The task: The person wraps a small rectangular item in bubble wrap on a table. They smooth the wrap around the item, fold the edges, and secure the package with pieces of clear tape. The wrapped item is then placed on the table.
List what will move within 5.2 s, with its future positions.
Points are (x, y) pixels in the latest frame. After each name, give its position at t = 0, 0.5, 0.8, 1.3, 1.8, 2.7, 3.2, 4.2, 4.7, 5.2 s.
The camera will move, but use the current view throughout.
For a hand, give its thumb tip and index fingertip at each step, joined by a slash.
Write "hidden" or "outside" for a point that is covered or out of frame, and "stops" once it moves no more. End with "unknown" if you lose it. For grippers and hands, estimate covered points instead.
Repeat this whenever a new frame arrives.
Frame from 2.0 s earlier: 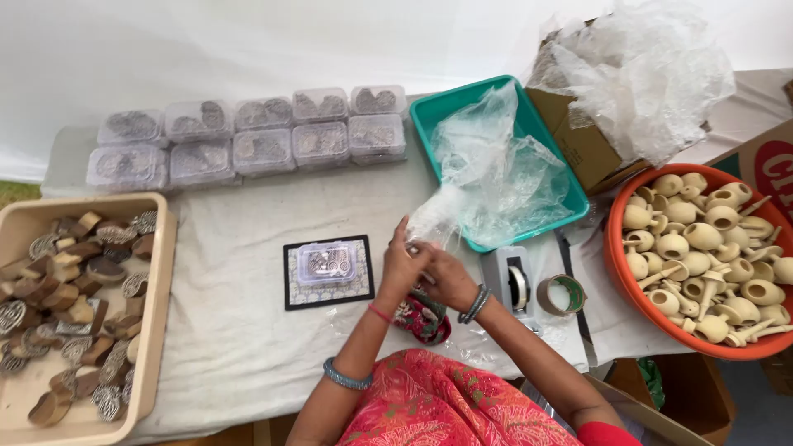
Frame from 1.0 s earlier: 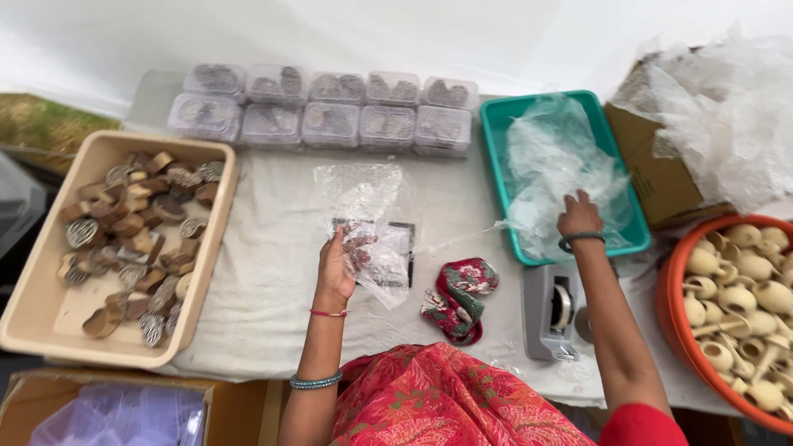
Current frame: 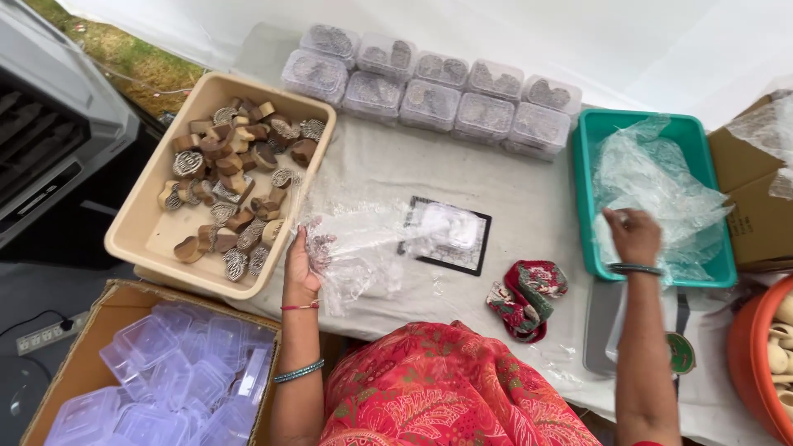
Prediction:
small bubble wrap sheet: (353, 245) (335, 252) (337, 256) (364, 257) (411, 245) (420, 245) (426, 244) (422, 265) (429, 280) (424, 283)
left hand: (301, 226)/(319, 220) (290, 239)/(306, 225) (287, 238)/(305, 224) (284, 245)/(299, 244) (377, 277)/(368, 260) (347, 273)/(347, 247) (388, 266)/(368, 239) (397, 252)/(402, 238) (405, 248)/(415, 255) (427, 270)/(427, 253)
right hand: (604, 210)/(614, 213) (460, 239)/(460, 232) (379, 260)/(376, 260) (446, 235)/(440, 239) (476, 250)/(471, 253) (500, 244)/(496, 253) (483, 261)/(488, 265) (459, 235)/(459, 234) (455, 243)/(465, 226) (428, 254)/(433, 245)

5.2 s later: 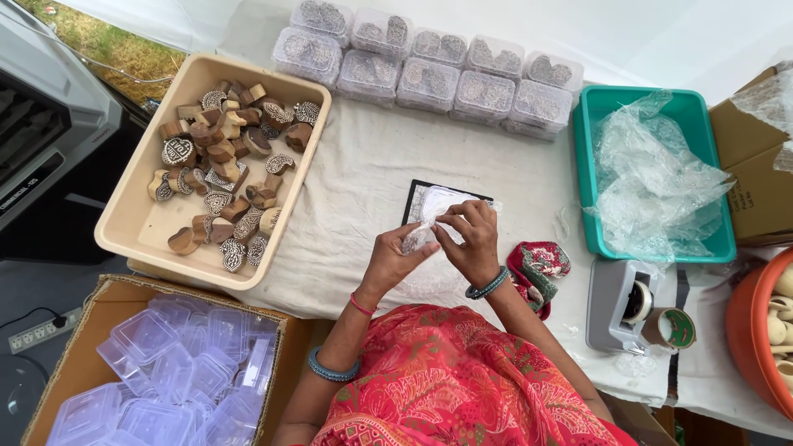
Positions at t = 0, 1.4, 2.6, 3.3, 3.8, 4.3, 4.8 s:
small bubble wrap sheet: (431, 258) (436, 251) (445, 245) (449, 220) (460, 179) (459, 140) (444, 255)
left hand: (434, 244)/(432, 227) (420, 239)/(424, 244) (425, 243)/(422, 213) (419, 203)/(422, 184) (408, 197)/(399, 187) (369, 140)/(366, 138) (357, 274)/(369, 267)
right hand: (434, 229)/(439, 219) (456, 226)/(464, 200) (464, 196)/(467, 196) (492, 181)/(492, 155) (520, 147)/(522, 138) (552, 152)/(554, 147) (503, 285)/(495, 281)

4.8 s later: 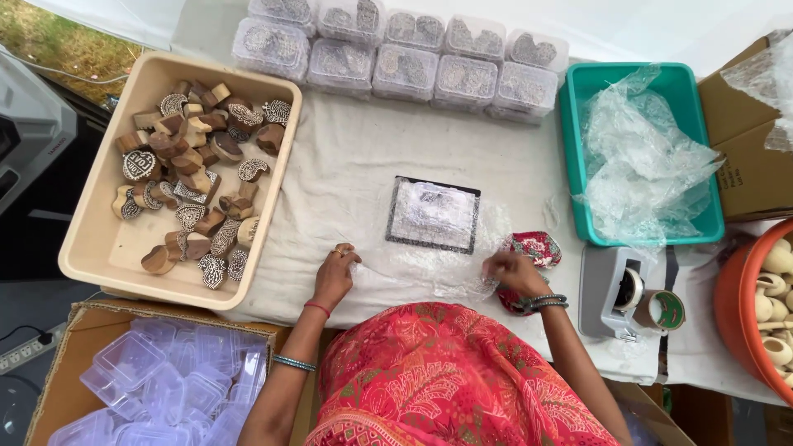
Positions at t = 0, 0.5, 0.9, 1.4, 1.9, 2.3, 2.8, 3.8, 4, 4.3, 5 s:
small bubble wrap sheet: (434, 245) (429, 240) (430, 242) (435, 228) (447, 212) (442, 195) (439, 215) (439, 216) (437, 215) (439, 215) (436, 239)
small clear plastic box of printing blocks: (439, 207) (439, 207) (439, 207) (439, 207) (439, 207) (439, 207) (439, 207) (439, 207) (440, 208) (443, 206) (451, 218)
left hand: (345, 269)/(357, 262) (382, 230)/(363, 210) (379, 224)/(370, 219) (392, 193)/(390, 168) (411, 241)/(411, 222) (395, 184)/(384, 160) (398, 201)/(370, 193) (435, 231)/(432, 193) (433, 238)/(432, 185) (423, 236)/(433, 182) (427, 241)/(425, 188)
right hand: (494, 272)/(486, 269) (479, 233)/(495, 209) (479, 225)/(495, 203) (436, 206)/(436, 194) (486, 153)/(488, 158) (514, 142)/(516, 149) (491, 218)/(505, 210) (444, 218)/(453, 194) (445, 213)/(456, 188) (446, 221)/(466, 190) (454, 251)/(468, 211)

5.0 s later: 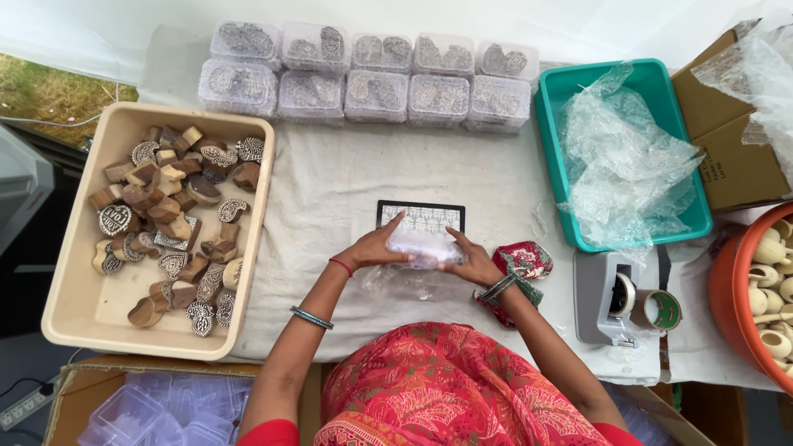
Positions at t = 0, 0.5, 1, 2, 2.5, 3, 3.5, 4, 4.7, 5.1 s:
small bubble wrap sheet: (419, 260) (421, 225) (425, 224) (427, 228) (427, 233) (424, 235) (417, 234) stops
small clear plastic box of printing blocks: (424, 247) (404, 225) stops
left hand: (409, 264)/(402, 211) (377, 230)/(376, 215) (369, 263)/(349, 246) (361, 227)/(367, 224) (383, 195)/(381, 203) (366, 197)/(353, 182) (349, 214)/(351, 207) (379, 224)/(373, 224) (379, 214)/(363, 198) (318, 209)/(315, 204)
right hand: (437, 272)/(448, 228) (481, 210)/(478, 228) (441, 267)/(450, 247) (459, 252)/(451, 241) (461, 256)/(455, 252) (460, 267)/(456, 260) (408, 226)/(419, 199) stops

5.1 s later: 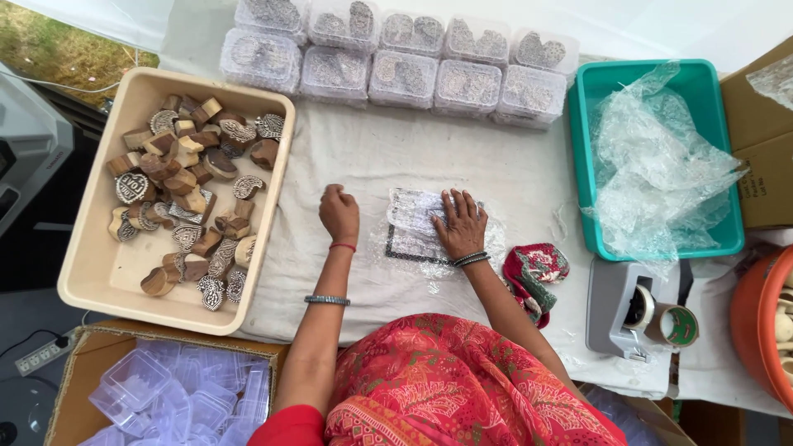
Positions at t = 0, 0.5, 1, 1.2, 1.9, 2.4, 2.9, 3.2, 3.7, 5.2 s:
small bubble wrap sheet: (436, 227) (439, 228) (439, 224) (441, 224) (440, 227) (440, 231) (445, 224) (446, 223) (446, 213) (438, 212)
small clear plastic box of printing blocks: (434, 216) (434, 216) (434, 216) (434, 216) (434, 216) (434, 216) (434, 216) (434, 216) (434, 216) (449, 208)
left hand: (342, 193)/(340, 187) (384, 204)/(383, 214) (395, 194)/(388, 175) (392, 187)/(392, 186) (388, 179)/(389, 173) (417, 237)/(433, 217) (418, 234)/(441, 217) (437, 240)/(442, 222) (435, 224)/(432, 216) (454, 245)/(458, 217)
right hand: (433, 218)/(445, 191) (435, 218)/(447, 191) (436, 218)/(448, 191) (436, 217)/(449, 190) (435, 217)/(448, 190) (439, 215)/(450, 188) (451, 267)/(450, 258) (458, 259)/(456, 252) (458, 229)/(464, 216) (474, 205)/(478, 208)

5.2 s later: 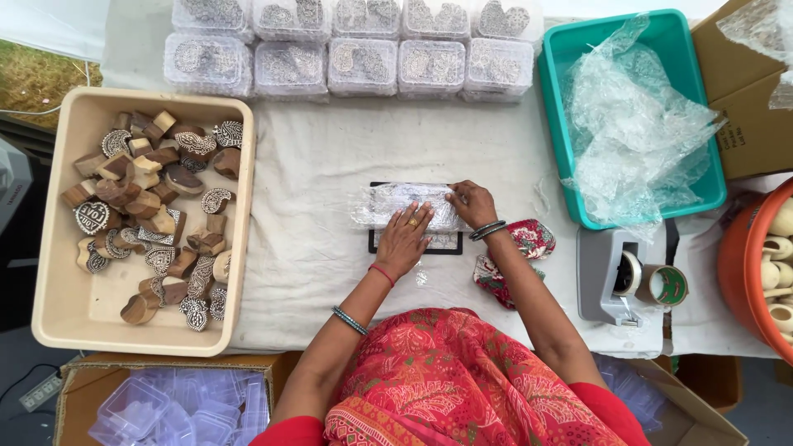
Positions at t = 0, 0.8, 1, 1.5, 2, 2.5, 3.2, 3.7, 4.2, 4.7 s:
left hand: (431, 239)/(432, 209) (407, 229)/(403, 198) (350, 206)/(332, 185) (422, 222)/(419, 195) (416, 217)/(412, 192) (413, 218)/(410, 192) (412, 217)/(412, 190) (410, 216)/(409, 193) (413, 217)/(416, 192) (410, 233)/(417, 195)
right hand: (447, 195)/(453, 196) (431, 222)/(434, 197) (432, 223)/(435, 198) (432, 224)/(435, 199) (433, 223)/(438, 200) (434, 221)/(437, 199) (432, 219)/(435, 196) (428, 221)/(436, 187) (436, 210)/(437, 187) (416, 221)/(431, 187)

